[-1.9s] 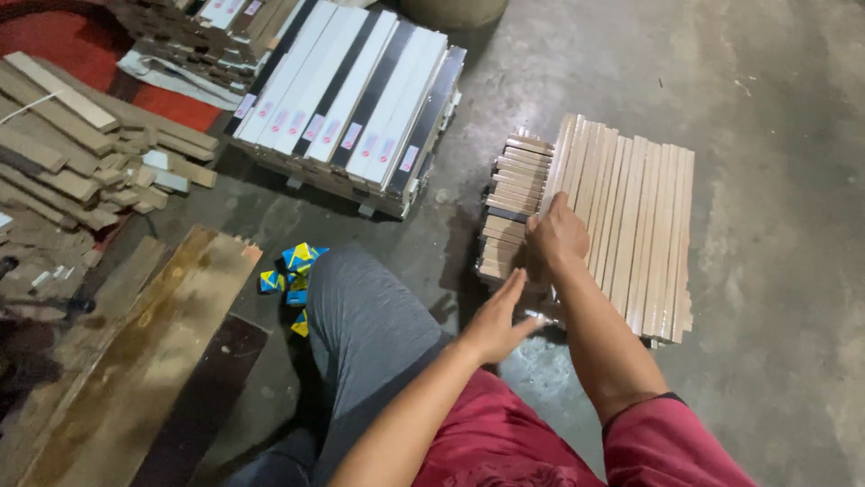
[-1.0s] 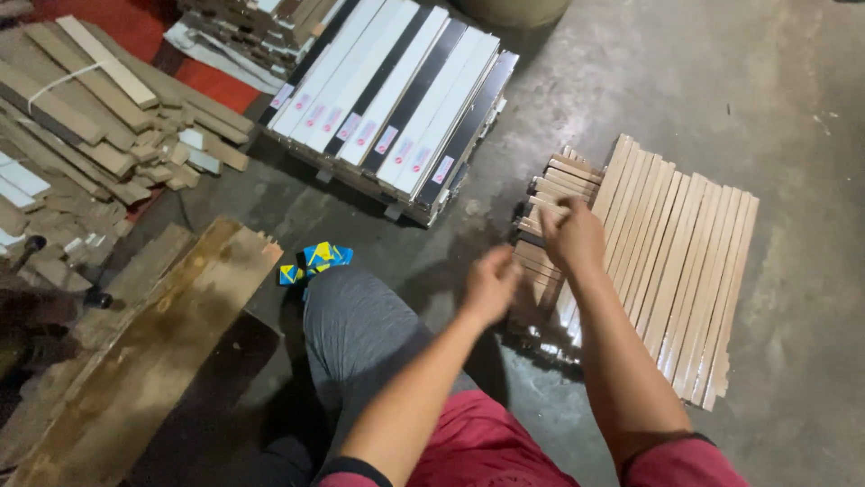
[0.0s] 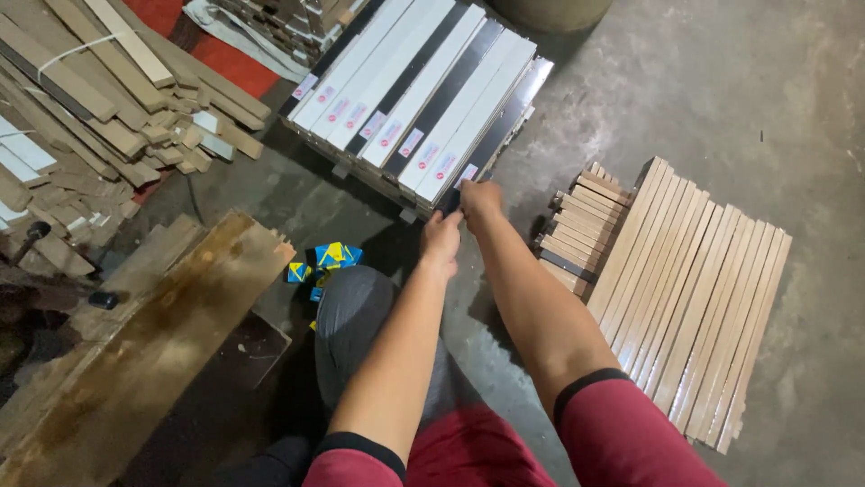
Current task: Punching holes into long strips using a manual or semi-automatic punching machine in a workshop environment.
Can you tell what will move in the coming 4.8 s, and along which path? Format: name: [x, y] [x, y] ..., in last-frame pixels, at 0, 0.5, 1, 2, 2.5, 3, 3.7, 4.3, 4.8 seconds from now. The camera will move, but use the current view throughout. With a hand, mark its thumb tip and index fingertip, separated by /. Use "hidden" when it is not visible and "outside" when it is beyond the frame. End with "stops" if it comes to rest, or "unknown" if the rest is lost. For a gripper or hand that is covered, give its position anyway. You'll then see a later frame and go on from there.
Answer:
long black strip with label: [497, 133] [493, 129] [497, 131] [377, 187] [100, 341] [35, 385] [5, 403] [0, 412] [5, 412]
left hand: [462, 210]/[449, 207] [463, 208]/[445, 208] [468, 205]/[446, 209] [288, 257]/[301, 262] [40, 417]/[55, 413] outside/[11, 452] outside outside outside
right hand: [463, 185]/[474, 191] [463, 180]/[471, 186] [472, 176]/[476, 182] [495, 112]/[529, 99] [301, 207]/[307, 204] [239, 237]/[248, 234] [221, 238]/[224, 235] stops

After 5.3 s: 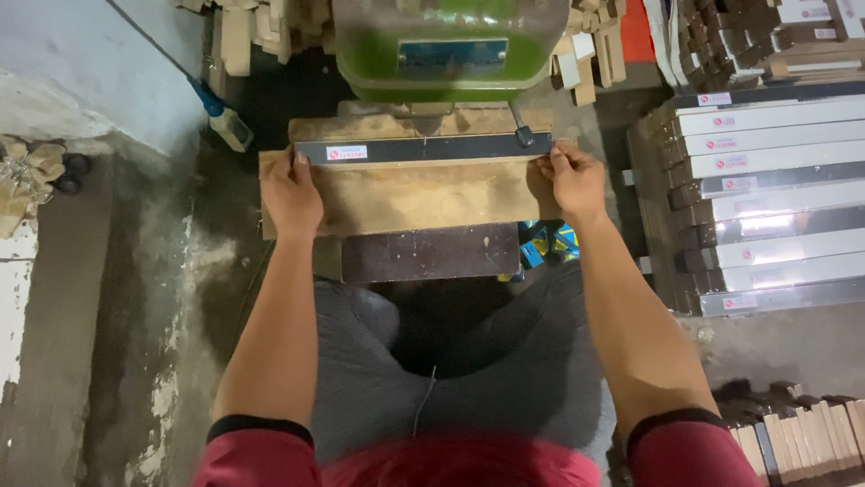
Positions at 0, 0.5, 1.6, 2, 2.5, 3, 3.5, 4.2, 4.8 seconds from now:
machine feed lever with black knobs: [522, 130] [525, 124] [567, 69] [570, 39] [545, 103] [555, 80] [573, 32] [561, 85] [530, 128]
left hand: [298, 156]/[288, 150] [415, 166]/[412, 140] [412, 159]/[410, 142] [400, 158]/[409, 141] [404, 160]/[409, 145] [401, 163]/[411, 146] [401, 167]/[412, 146] [413, 162]/[413, 148] [320, 151]/[295, 143]
right hand: [556, 152]/[553, 150] [538, 125]/[526, 129] outside [582, 32]/outside [560, 141]/[544, 107] [557, 94]/[558, 75] outside [529, 59]/[524, 60] [556, 147]/[557, 151]

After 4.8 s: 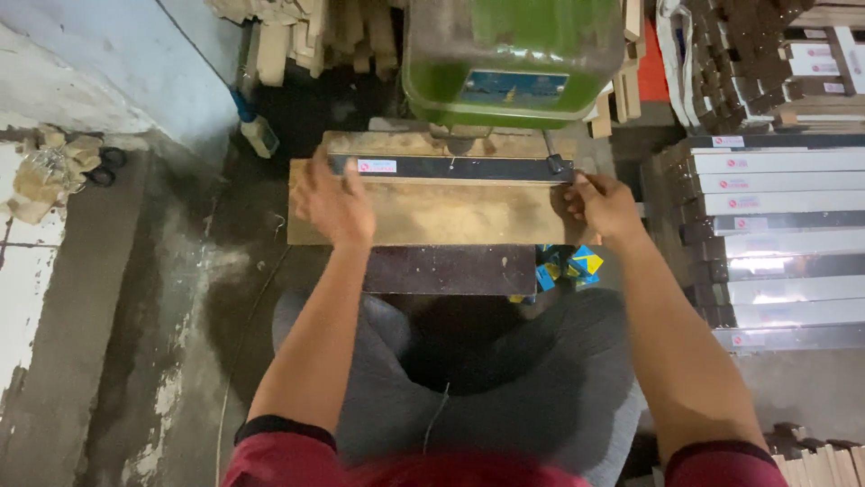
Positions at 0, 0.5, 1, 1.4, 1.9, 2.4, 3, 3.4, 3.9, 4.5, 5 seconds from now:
long black strip with label: [451, 168] [473, 168] [506, 169] stops
machine feed lever with black knobs: [553, 157] [553, 157] [553, 157] [553, 157] [553, 157] [548, 150] [579, 140] [617, 85] [580, 134] [591, 117] [625, 67]
left hand: [352, 163]/[329, 154] [352, 168]/[352, 171] [385, 166]/[387, 163] [384, 165]/[384, 165] [434, 175]/[428, 158] [436, 177]/[434, 164] [423, 175]/[435, 162] [421, 176]/[434, 162] [438, 170]/[433, 160] [420, 178]/[435, 163] [417, 181]/[436, 162]
right hand: [580, 177]/[579, 180] [594, 180]/[593, 179] [629, 185]/[621, 183] [627, 180]/[621, 178] [592, 154]/[582, 159] [535, 125]/[522, 137] outside [615, 76]/[605, 47] [592, 157]/[585, 136] [600, 128]/[594, 110] [630, 39]/[622, 45]

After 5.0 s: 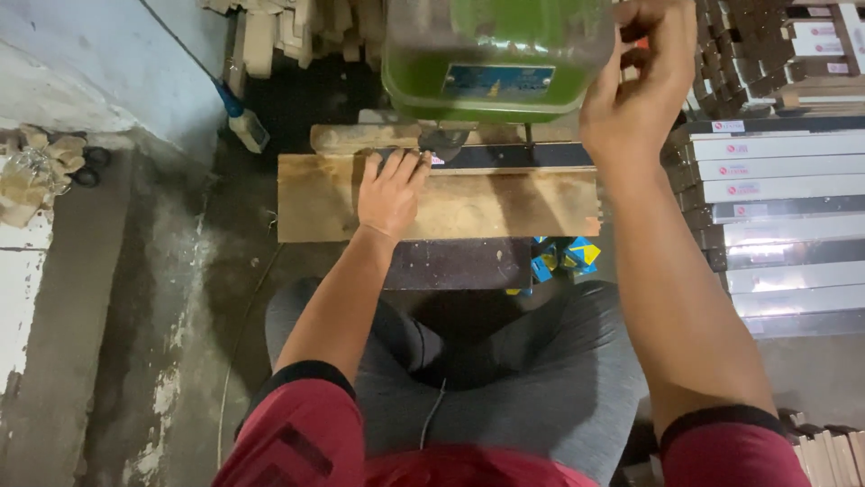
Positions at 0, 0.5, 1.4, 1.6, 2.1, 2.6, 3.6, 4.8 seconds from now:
long black strip with label: [501, 157] [504, 159] [498, 157] [521, 161] [547, 158] stops
machine feed lever with black knobs: [616, 54] [570, 124] [542, 145] [542, 145] [542, 145] [542, 145] hidden [568, 123]
left hand: [407, 175]/[426, 156] [421, 169]/[428, 159] [378, 161]/[379, 164] [397, 166]/[399, 169] [426, 160]/[426, 164] [427, 158]/[426, 165] stops
right hand: [619, 25]/[611, 31] [572, 51]/[572, 49] [624, 166]/[621, 168] [652, 169]/[647, 170] [659, 172]/[657, 170] [645, 159]/[664, 146] outside/[518, 1] [582, 150]/[573, 117]

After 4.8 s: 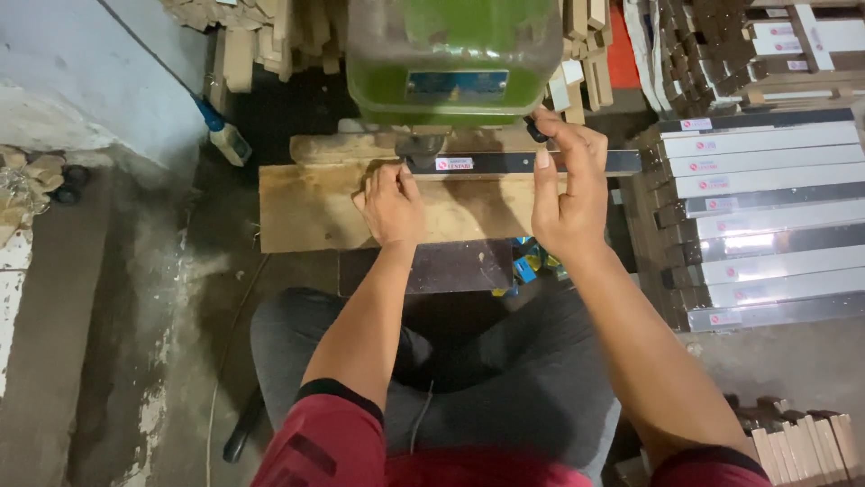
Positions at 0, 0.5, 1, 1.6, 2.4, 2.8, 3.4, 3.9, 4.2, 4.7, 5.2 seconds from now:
long black strip with label: [522, 162] [518, 161] [520, 159] [520, 160] [524, 162] [482, 174] [363, 173] [363, 166] stops
machine feed lever with black knobs: [537, 127] [555, 87] [571, 46] [539, 121] [518, 151] [518, 151] [518, 151] [518, 151] [518, 151] [513, 145] hidden
left hand: [403, 168]/[401, 179] [403, 169]/[403, 182] [404, 171]/[405, 181] [405, 171]/[405, 181] [406, 166]/[403, 177] [358, 181]/[359, 188] [228, 187]/[227, 188] [227, 175]/[228, 177] [295, 168]/[280, 149] [404, 174]/[402, 168] [405, 172]/[402, 166]
right hand: [547, 151]/[536, 121] [549, 98]/[549, 75] [559, 7]/[556, 14] [540, 32]/[526, 25] [639, 163]/[643, 158] [606, 178]/[603, 171] [489, 172]/[493, 165] [491, 168]/[491, 164] [525, 150]/[515, 164] [507, 139]/[497, 147] [530, 53]/[527, 43]

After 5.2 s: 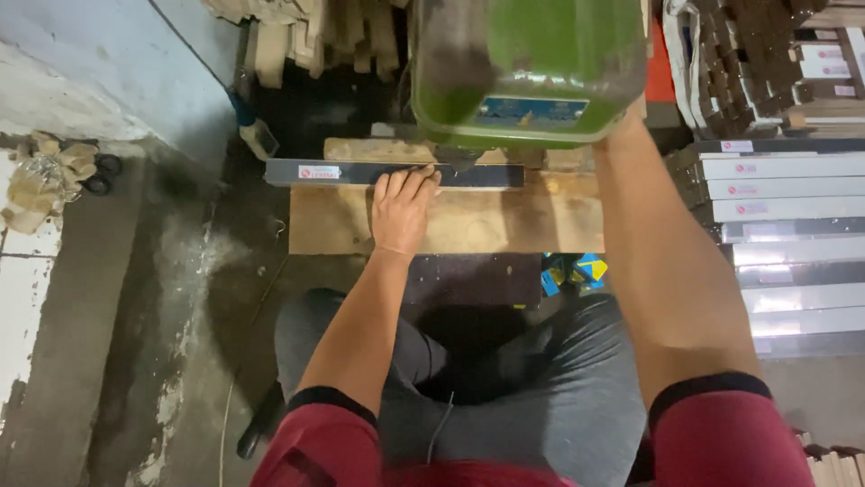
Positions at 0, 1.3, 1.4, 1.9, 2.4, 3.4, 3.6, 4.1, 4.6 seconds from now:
long black strip with label: [395, 172] [395, 177] [395, 179] [397, 175] [397, 176] [398, 178] [390, 177] [343, 176] [344, 173]
machine feed lever with black knobs: hidden [594, 159] [594, 154] [644, 86] [573, 176] [560, 170] stops
left hand: [441, 185]/[437, 179] [440, 191]/[438, 178] [439, 192]/[438, 179] [420, 197]/[439, 176] [422, 199]/[439, 176] [278, 178]/[260, 173] [267, 180]/[257, 176] [220, 183]/[209, 179] [276, 163]/[256, 148]
right hand: [583, 74]/[581, 62] [600, 181]/[600, 154] [603, 169]/[602, 147] [644, 74]/[639, 63] [623, 25]/[619, 14] [528, 192]/[529, 191] [519, 193]/[518, 190] [476, 187]/[476, 187] [479, 186]/[478, 182]

